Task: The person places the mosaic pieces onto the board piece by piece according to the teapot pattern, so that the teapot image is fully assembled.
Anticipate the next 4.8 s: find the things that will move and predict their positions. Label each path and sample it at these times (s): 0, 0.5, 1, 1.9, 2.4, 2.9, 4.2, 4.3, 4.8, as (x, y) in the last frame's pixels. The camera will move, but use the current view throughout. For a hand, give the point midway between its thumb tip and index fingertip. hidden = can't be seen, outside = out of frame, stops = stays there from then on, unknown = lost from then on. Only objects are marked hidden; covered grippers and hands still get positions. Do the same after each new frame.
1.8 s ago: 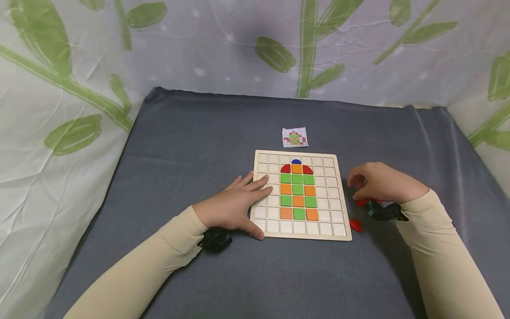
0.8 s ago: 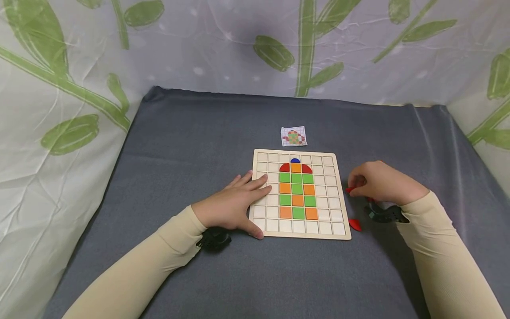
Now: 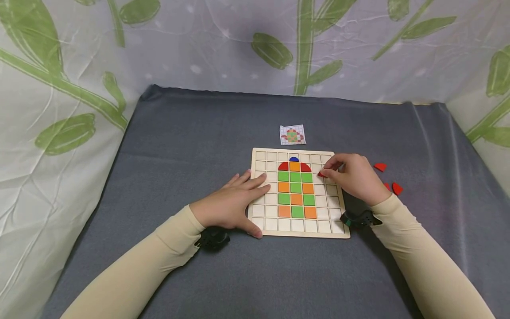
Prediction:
red quarter-circle mosaic piece: (354, 224) (354, 224) (354, 224) (354, 224) (352, 221) (352, 214) (329, 188) stops
right hand: (315, 173) (313, 179) (312, 178) (328, 187) (341, 217) (344, 216) (323, 190) (325, 188) (365, 161)

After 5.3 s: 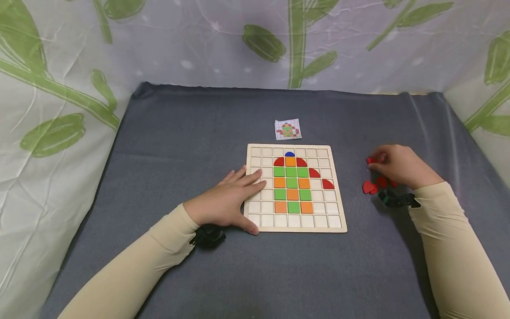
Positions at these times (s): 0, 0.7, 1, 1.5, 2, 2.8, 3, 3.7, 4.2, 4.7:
red quarter-circle mosaic piece: (371, 160) (337, 186) (332, 195) stops
red quarter-circle mosaic piece: (367, 187) hidden hidden hidden hidden (367, 187) (363, 187) (350, 186) (322, 206) (322, 208)
right hand: (361, 164) (331, 187) (326, 194) (325, 198) (321, 199) (358, 186) (355, 188) (341, 190) (314, 209) (312, 213)

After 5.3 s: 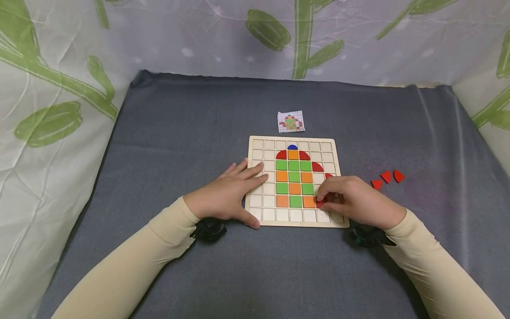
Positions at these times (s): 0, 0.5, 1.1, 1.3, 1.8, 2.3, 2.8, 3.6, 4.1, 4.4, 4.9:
red quarter-circle mosaic piece: (377, 184) (377, 184) (377, 184) (377, 184) (374, 187) (355, 182) (318, 176) (271, 173) (268, 175) stops
right hand: (312, 206) (315, 205) (365, 181) (371, 182) (363, 188) (349, 184) (311, 178) (265, 177) (263, 181) (260, 182) (264, 180)

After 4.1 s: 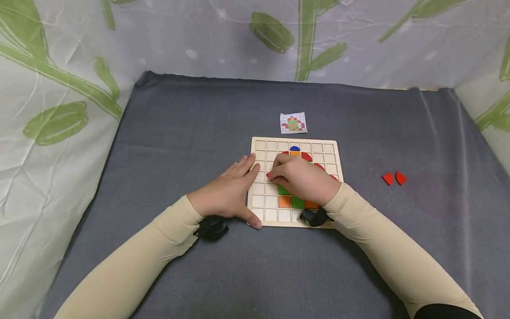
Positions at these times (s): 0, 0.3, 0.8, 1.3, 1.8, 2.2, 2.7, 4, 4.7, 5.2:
red quarter-circle mosaic piece: (388, 179) (388, 179) (388, 179) (388, 179) (388, 179) (387, 179) (369, 172) (259, 176) stops
right hand: (265, 182) (262, 182) (266, 180) (314, 158) (356, 160) (375, 175) (360, 176) (252, 178) (258, 173) (317, 163)

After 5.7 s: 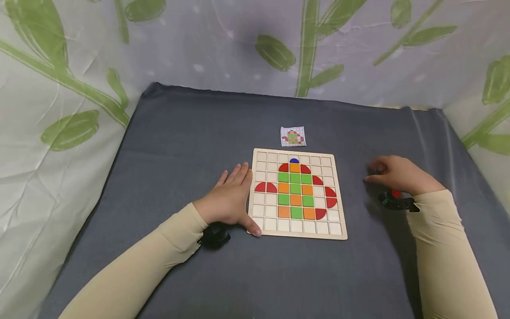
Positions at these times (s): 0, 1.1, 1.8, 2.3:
red quarter-circle mosaic piece: (396, 193) (345, 192) (275, 199) hidden
right hand: (359, 174) (334, 195) (267, 204) unknown

